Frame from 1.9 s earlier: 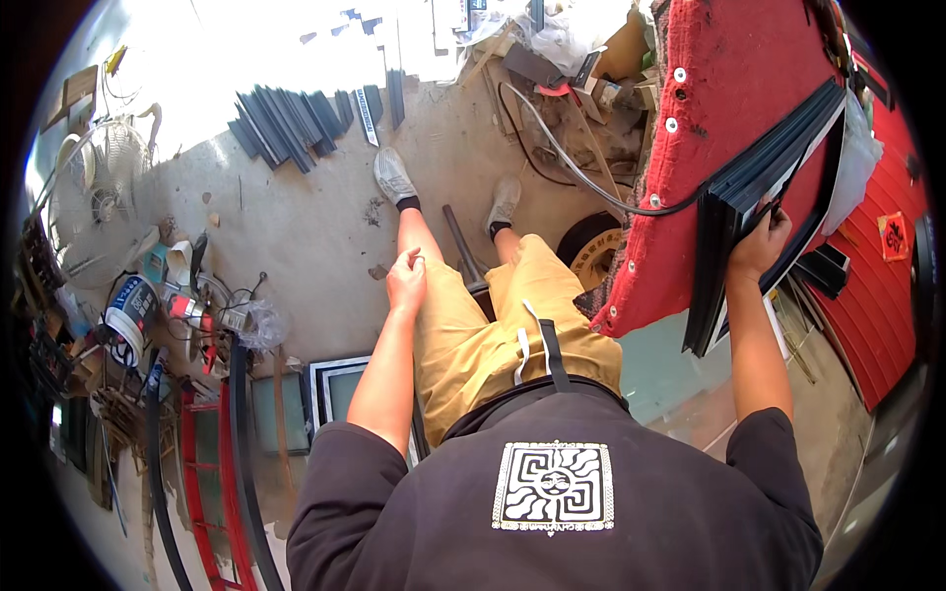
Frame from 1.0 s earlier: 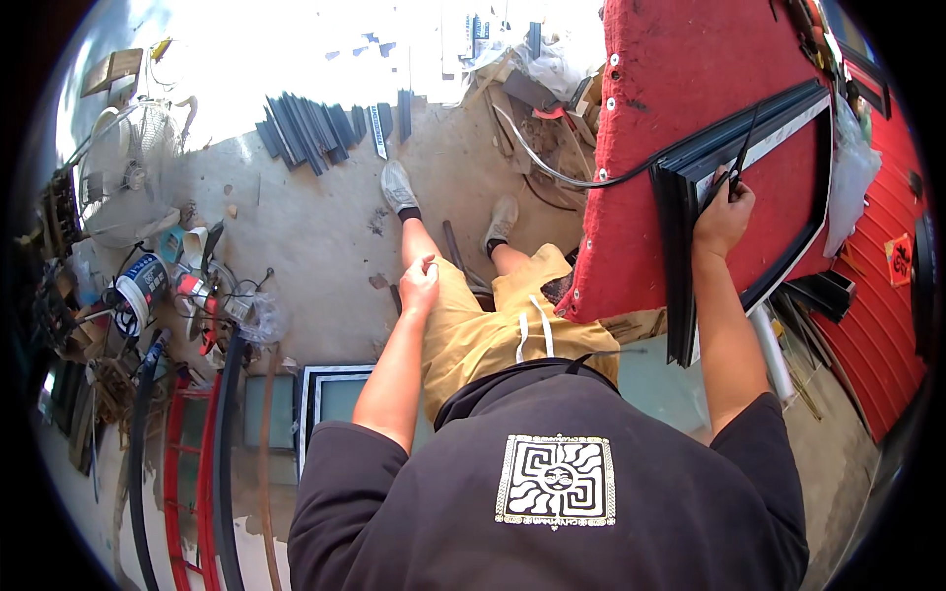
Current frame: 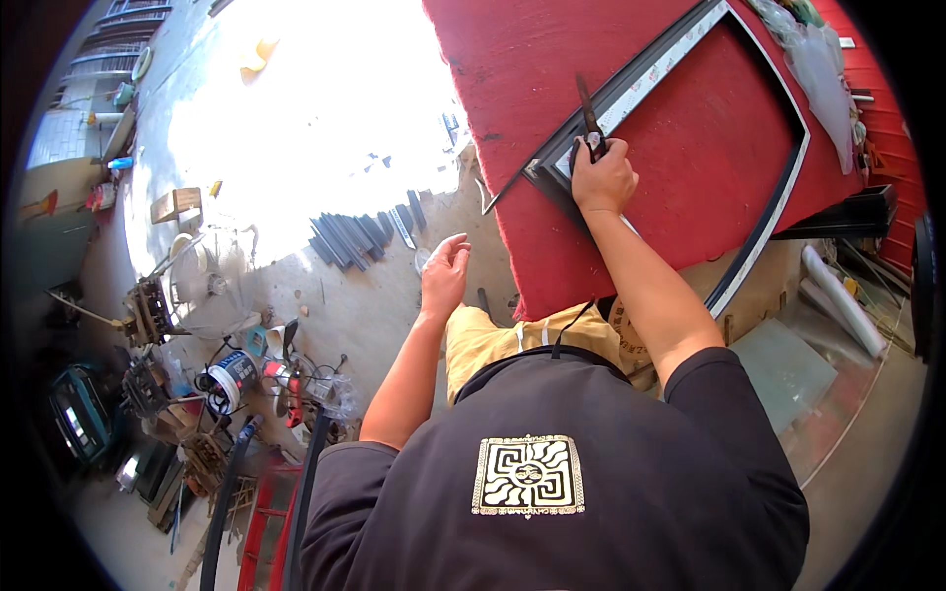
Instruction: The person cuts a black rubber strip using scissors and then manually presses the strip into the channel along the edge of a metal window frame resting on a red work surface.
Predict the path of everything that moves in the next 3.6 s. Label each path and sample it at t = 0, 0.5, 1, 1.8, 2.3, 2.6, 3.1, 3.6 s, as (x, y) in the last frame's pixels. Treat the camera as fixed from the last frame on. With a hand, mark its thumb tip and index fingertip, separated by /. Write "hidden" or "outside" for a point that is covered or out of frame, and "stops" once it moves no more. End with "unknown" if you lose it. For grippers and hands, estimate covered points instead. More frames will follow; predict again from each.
black-handled scissors: (593, 127) (634, 202) (638, 288) (534, 284) (526, 252) (518, 251) (513, 244) (513, 243)
black rubber strip: (486, 207) (486, 207) (494, 176) (499, 176) (490, 187) stops
left hand: (463, 246)/(462, 234) (496, 229)/(491, 212) (498, 178)/(489, 164) (508, 175)/(501, 170) stops
right hand: (579, 137)/(604, 144) (628, 215)/(638, 212) (628, 301)/(638, 301) (527, 285)/(534, 296) (522, 242)/(510, 269) (512, 245)/(512, 271) stops

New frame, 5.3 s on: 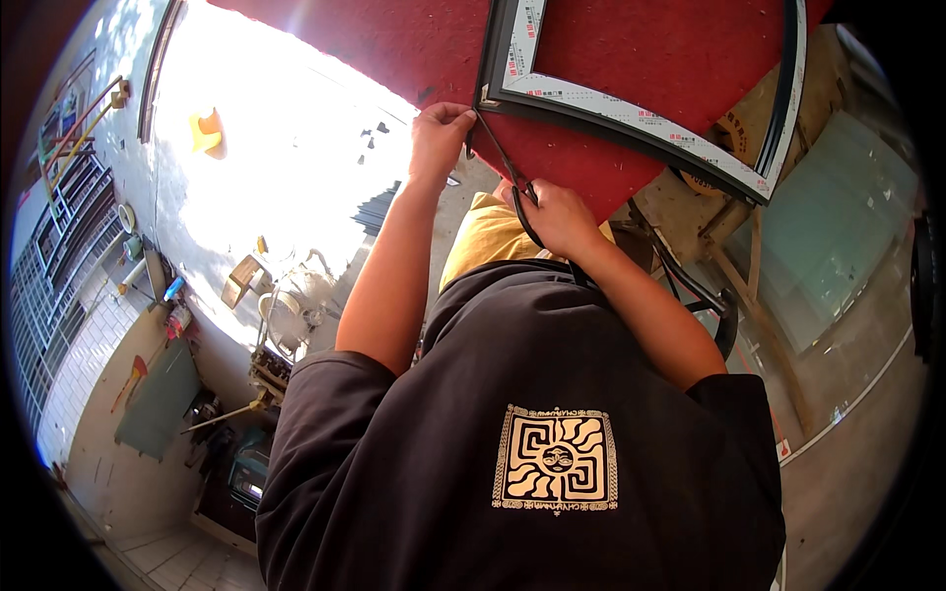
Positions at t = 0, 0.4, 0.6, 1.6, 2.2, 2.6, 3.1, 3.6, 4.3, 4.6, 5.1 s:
black-handled scissors: (516, 179) (515, 176) (515, 176) (518, 168) (530, 174) (546, 162) (533, 142) (533, 139) stops
black rubber strip: (470, 134) (469, 134) (469, 134) (470, 134) (479, 111) (466, 107) (460, 99) stops
left hand: (472, 110)/(469, 111) (471, 109)/(470, 109) (472, 110)/(469, 109) (474, 108)/(473, 110) (479, 110)/(475, 110) (471, 110)/(469, 99) (457, 103)/(465, 90) stops
right hand: (505, 188)/(534, 203) (507, 187)/(537, 204) (505, 185)/(533, 201) (508, 185)/(545, 201) (517, 186)/(550, 203) (547, 171)/(565, 209) (536, 146)/(563, 186) (536, 143)/(566, 182) (540, 133)/(563, 176) (537, 138)/(566, 174) (535, 147)/(573, 173)

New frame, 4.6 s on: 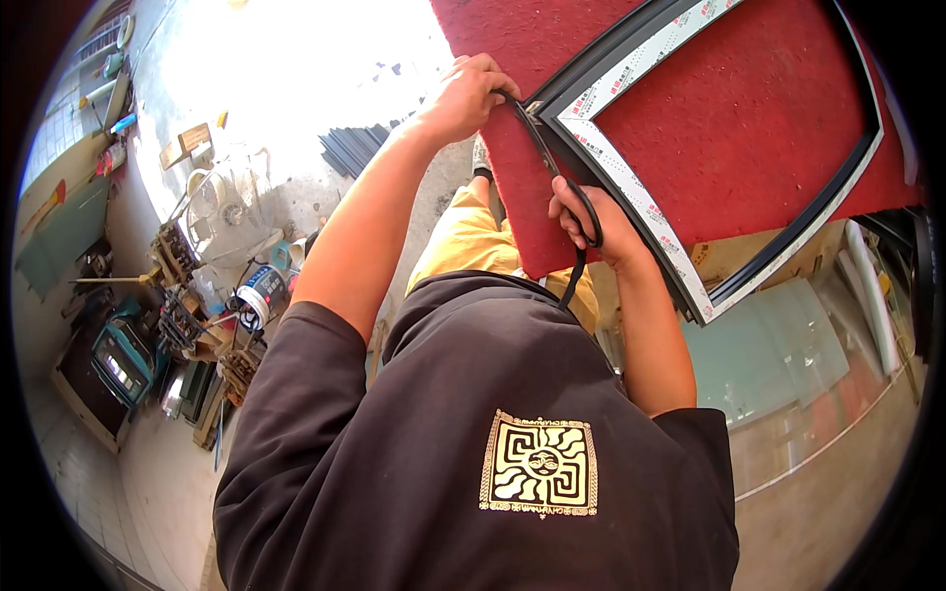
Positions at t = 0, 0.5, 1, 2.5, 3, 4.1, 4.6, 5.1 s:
black-handled scissors: (551, 165) (554, 169) (561, 173) (583, 113) (536, 181) (523, 177) (523, 177) (534, 186)
right hand: (555, 173)/(556, 216) (547, 180)/(562, 218) (562, 184)/(571, 225) (567, 102)/(566, 146) (555, 181)/(520, 227) (553, 168)/(509, 212) (547, 171)/(514, 218) (556, 185)/(525, 231)

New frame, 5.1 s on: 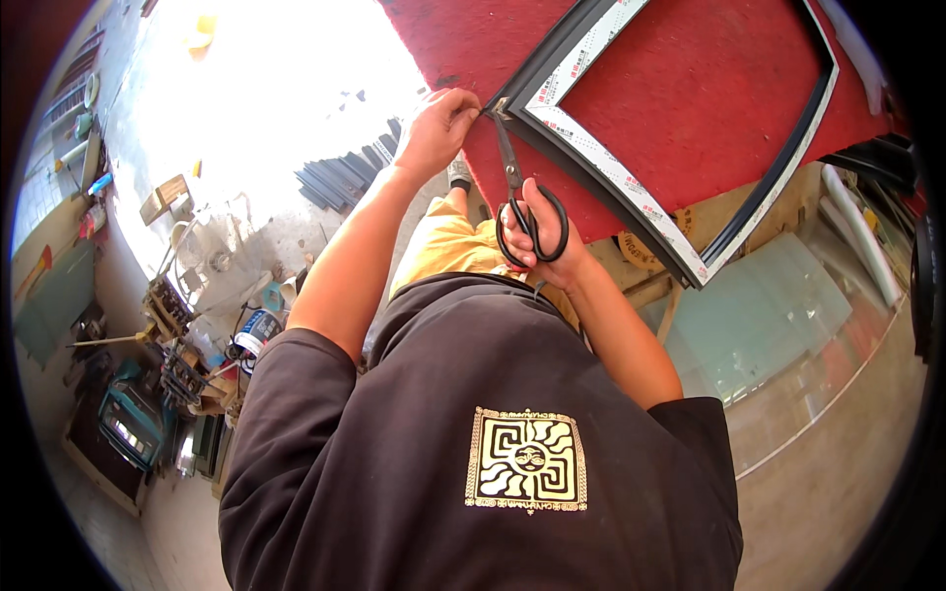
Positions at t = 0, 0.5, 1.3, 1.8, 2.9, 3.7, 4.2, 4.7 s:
black-handled scissors: (513, 177) (517, 190) (643, 111) (618, 130) stops
black rubber strip: (483, 109) (461, 124) (478, 133) (491, 129) (496, 124) (507, 123) (498, 127) (501, 115)
left hand: (474, 107)/(475, 103) (417, 119)/(424, 119) (471, 147)/(457, 144) (491, 146)/(479, 135) (487, 139)/(478, 137) (503, 139)/(491, 140) (501, 138)/(489, 149) (505, 124)/(495, 137)
right hand: (533, 174)/(512, 223) (521, 197)/(516, 238) (637, 124)/(654, 132) (521, 86)/(516, 70) (519, 91)/(520, 85) (517, 100)/(521, 89) (505, 112)/(509, 96) (506, 99)/(507, 90)

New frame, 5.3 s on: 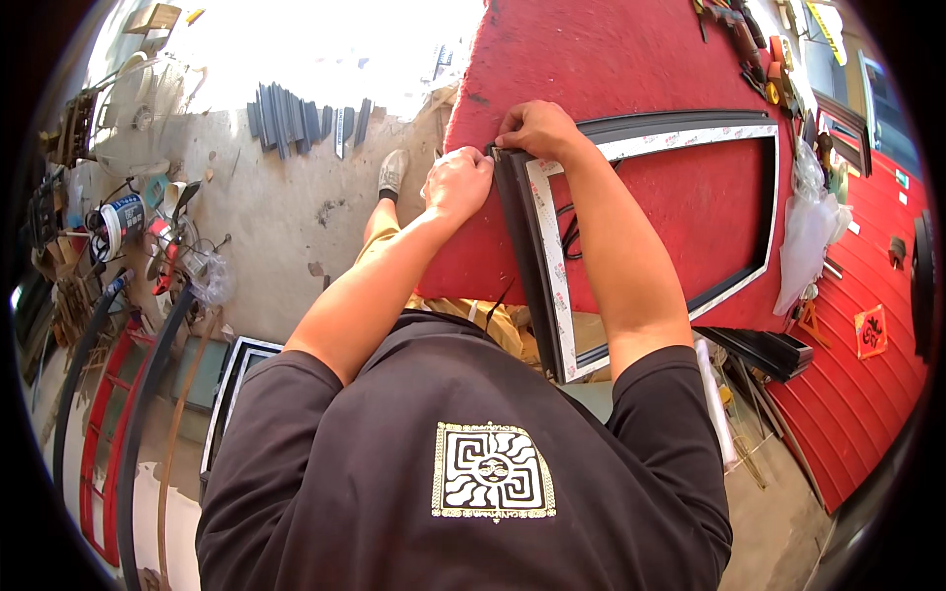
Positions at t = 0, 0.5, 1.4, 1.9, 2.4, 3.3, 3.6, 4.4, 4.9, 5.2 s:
black rubber strip: (489, 151) (490, 149) (493, 147) (491, 146) (491, 148) (492, 149) (494, 178) (432, 237) (483, 260) (499, 256)
left hand: (488, 154)/(477, 162) (487, 149)/(479, 158) (487, 146)/(481, 160) (486, 148)/(486, 170) (488, 143)/(489, 171) (489, 146)/(490, 171) (495, 180)/(479, 170) (486, 171)/(481, 169) (491, 172)/(486, 175) (495, 168)/(488, 171)
right hand: (499, 139)/(505, 135) (500, 139)/(505, 134) (498, 138)/(512, 131) (496, 137)/(510, 133) (500, 136)/(501, 131) (528, 127)/(538, 120) (508, 181)/(515, 174) (393, 274)/(384, 272) (475, 318)/(490, 312) (504, 332)/(518, 329)

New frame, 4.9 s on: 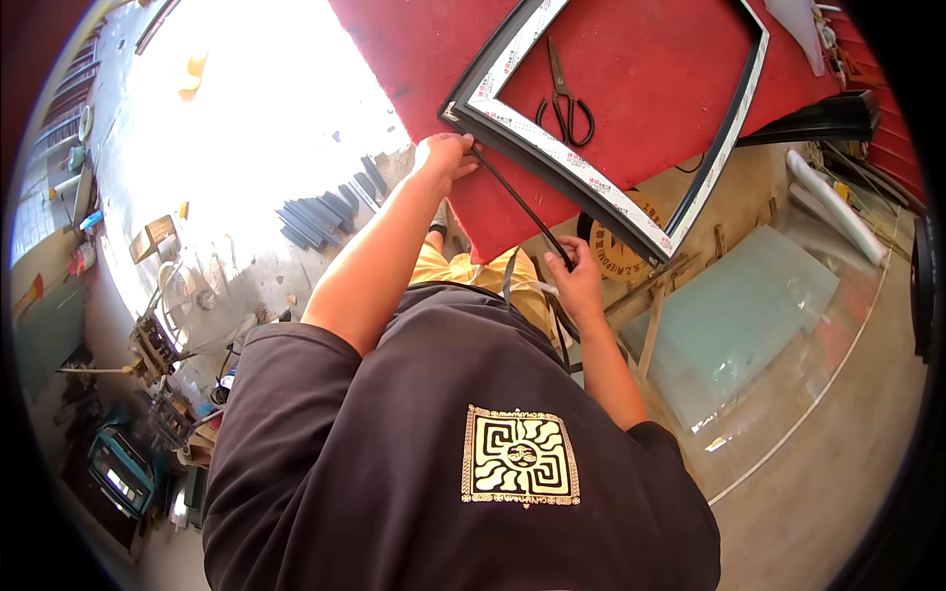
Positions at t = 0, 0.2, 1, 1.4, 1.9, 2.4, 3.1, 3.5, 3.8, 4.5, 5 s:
black rubber strip: (520, 202) (529, 189) (531, 175) (531, 177) (531, 178) (535, 177) (540, 180) (541, 182) (542, 183) (547, 183) (550, 184)
left hand: (470, 133)/(470, 139) (469, 128)/(470, 135) (452, 127)/(453, 135) (455, 126)/(457, 136) (450, 121)/(456, 135) (455, 123)/(458, 137) (472, 137)/(472, 148) (477, 138)/(475, 152) (478, 138)/(476, 151) (494, 150)/(490, 162) (502, 165)/(499, 178)
right hand: (548, 253)/(561, 240) (580, 248)/(592, 238) (600, 198)/(602, 196) stops

